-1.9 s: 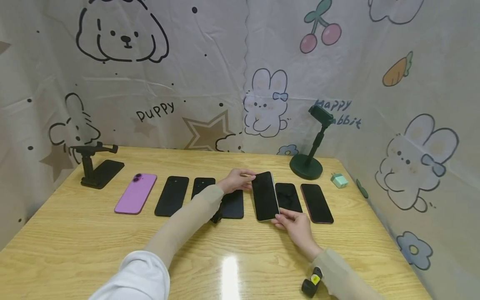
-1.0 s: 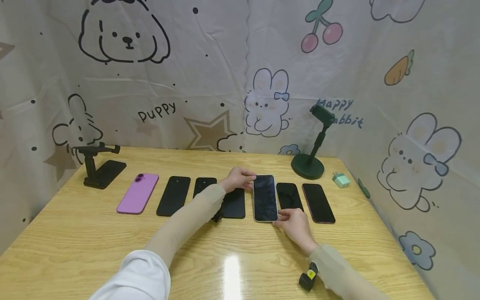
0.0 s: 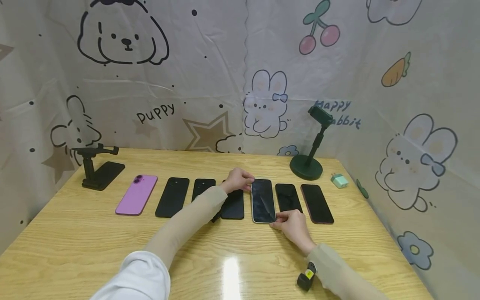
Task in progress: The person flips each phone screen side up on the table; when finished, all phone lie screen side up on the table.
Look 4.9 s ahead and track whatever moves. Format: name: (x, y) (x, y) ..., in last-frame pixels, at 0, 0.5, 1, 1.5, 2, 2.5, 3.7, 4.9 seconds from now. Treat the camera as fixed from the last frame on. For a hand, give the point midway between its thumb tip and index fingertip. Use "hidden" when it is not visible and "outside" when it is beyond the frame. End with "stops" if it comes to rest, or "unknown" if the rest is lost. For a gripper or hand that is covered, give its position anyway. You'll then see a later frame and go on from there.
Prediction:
left hand: (254, 179) (254, 182) (254, 183) (253, 183) (254, 184) (247, 180) (230, 183) (228, 186)
right hand: (272, 217) (272, 218) (273, 217) (273, 217) (272, 217) (263, 215) (242, 214) (240, 214)

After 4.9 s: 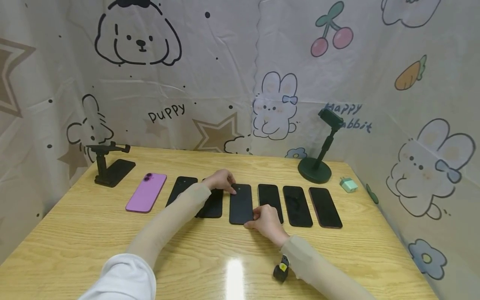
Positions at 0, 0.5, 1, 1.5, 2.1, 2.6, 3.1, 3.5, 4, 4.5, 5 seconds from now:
dark blue phone: (241, 204) (241, 203) (241, 205) (240, 204) (241, 202) (242, 202) (243, 200) (245, 199) stops
left hand: (236, 187) (237, 183) (235, 186) (235, 183) (235, 182) (234, 181) (237, 178) (238, 178) (244, 176) stops

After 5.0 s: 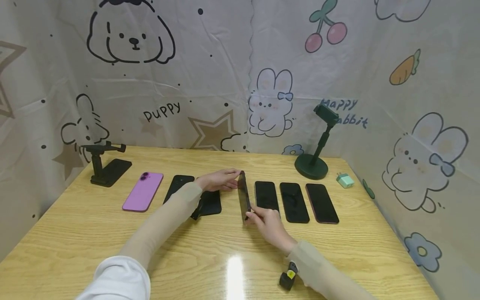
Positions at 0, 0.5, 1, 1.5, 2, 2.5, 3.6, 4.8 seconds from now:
left hand: (239, 172) (238, 176) (234, 175) (234, 175) (232, 175) (232, 175) (233, 178) (234, 180)
right hand: (247, 206) (251, 209) (252, 214) stops

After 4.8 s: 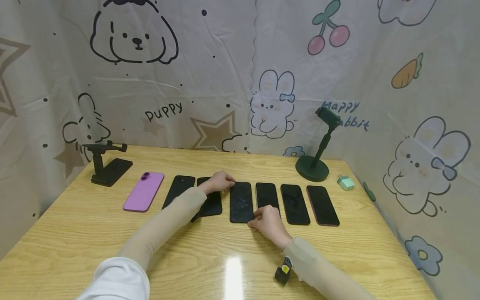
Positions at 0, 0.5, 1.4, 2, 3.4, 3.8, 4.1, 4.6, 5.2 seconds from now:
left hand: (234, 181) (234, 181) (214, 173) (206, 176) stops
right hand: (250, 216) (249, 217) (228, 222) (223, 212) (218, 210) (218, 211) (217, 212) (217, 213) (216, 217)

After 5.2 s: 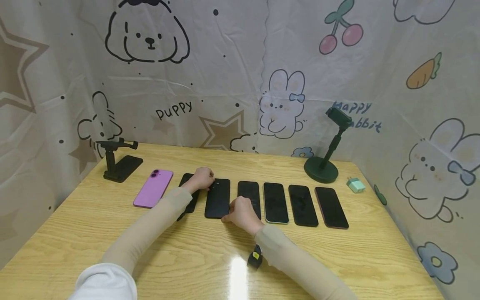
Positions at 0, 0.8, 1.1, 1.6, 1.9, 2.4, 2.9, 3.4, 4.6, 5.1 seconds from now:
left hand: (215, 176) (211, 178) (213, 176) (216, 175) (219, 172) (221, 171) (222, 172) (225, 173) (219, 173) (216, 173)
right hand: (223, 216) (224, 218) (225, 218) (223, 212) (219, 215) (218, 206) (221, 204) (222, 204) (230, 207) (231, 210)

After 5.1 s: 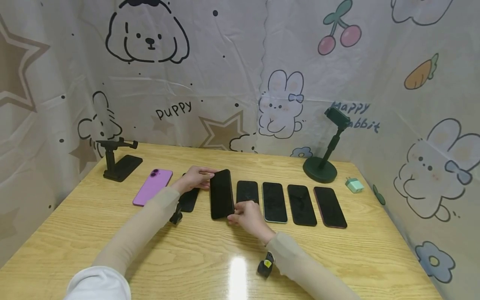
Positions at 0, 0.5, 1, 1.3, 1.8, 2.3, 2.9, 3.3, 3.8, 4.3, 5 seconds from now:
left hand: (215, 173) (214, 173) (214, 172) (214, 173) (215, 173) (217, 176) (219, 178) (215, 173) (198, 169) (193, 172) (192, 174)
right hand: (230, 209) (228, 210) (228, 211) (227, 217) (226, 218) (226, 217) (227, 217) (226, 215) (214, 215) (199, 211) (195, 211)

